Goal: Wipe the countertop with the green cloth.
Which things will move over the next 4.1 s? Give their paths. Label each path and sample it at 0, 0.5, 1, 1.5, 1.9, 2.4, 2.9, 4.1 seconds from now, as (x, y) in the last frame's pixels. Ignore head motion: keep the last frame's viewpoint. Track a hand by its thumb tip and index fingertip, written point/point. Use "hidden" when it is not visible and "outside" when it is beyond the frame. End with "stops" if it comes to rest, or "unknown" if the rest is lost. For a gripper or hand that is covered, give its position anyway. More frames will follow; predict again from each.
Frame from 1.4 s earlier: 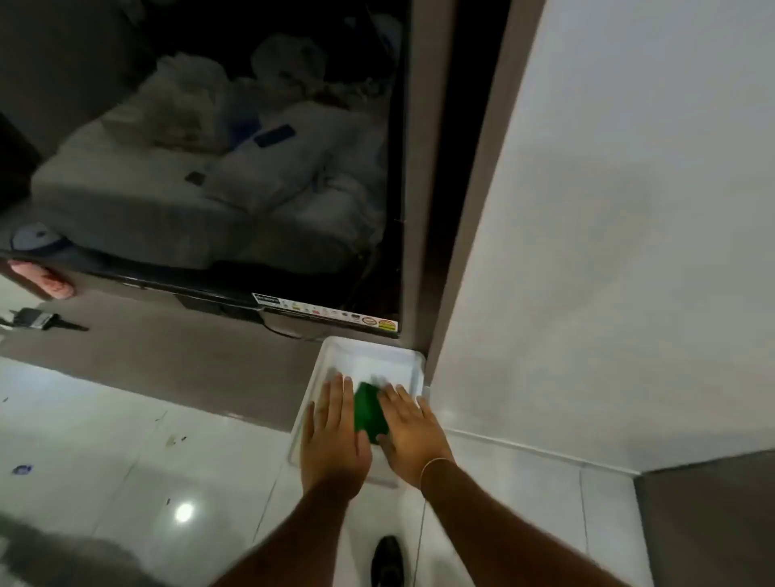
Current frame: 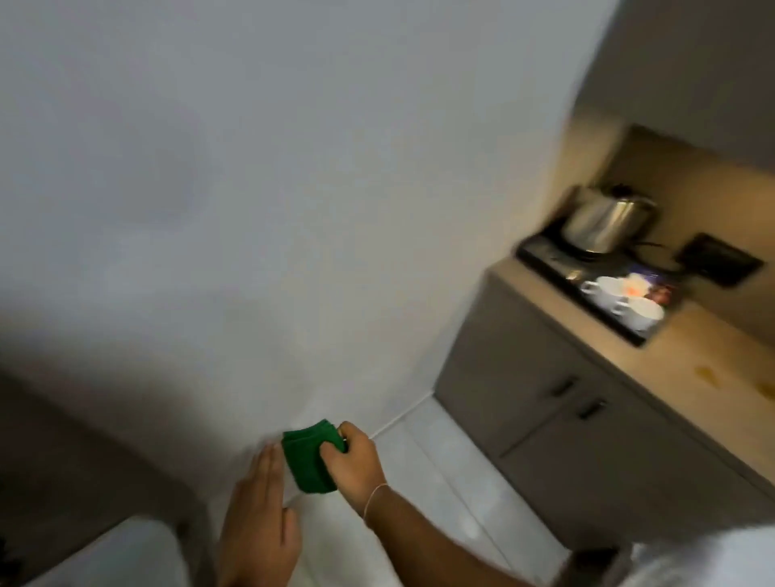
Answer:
green cloth: (314, 456) (618, 424) (758, 403) outside outside (740, 417) (773, 382) outside
left hand: (283, 518)/(277, 459) (580, 420)/(591, 373) (716, 394)/(728, 359) (719, 389)/(718, 362) (713, 384)/(717, 360) (710, 378)/(715, 362) (682, 381)/(667, 347) (690, 398)/(677, 365)
right hand: (325, 451)/(331, 454) (615, 418)/(619, 414) (751, 400)/(754, 393) (765, 407)/outside outside (706, 428)/(733, 390) (732, 371)/(768, 361) outside

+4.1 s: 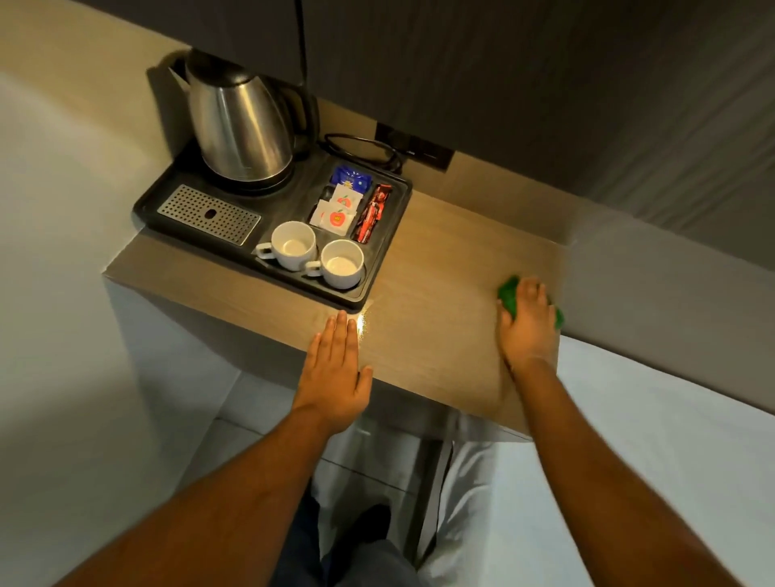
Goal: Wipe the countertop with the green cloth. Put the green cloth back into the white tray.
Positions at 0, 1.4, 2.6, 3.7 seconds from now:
green cloth: (528, 303) (420, 305) (345, 363) outside
left hand: (367, 367)/(349, 322) (359, 368)/(344, 324) (319, 369)/(318, 317) outside
right hand: (509, 309)/(531, 280) (401, 333)/(401, 286) (340, 363)/(338, 341) outside

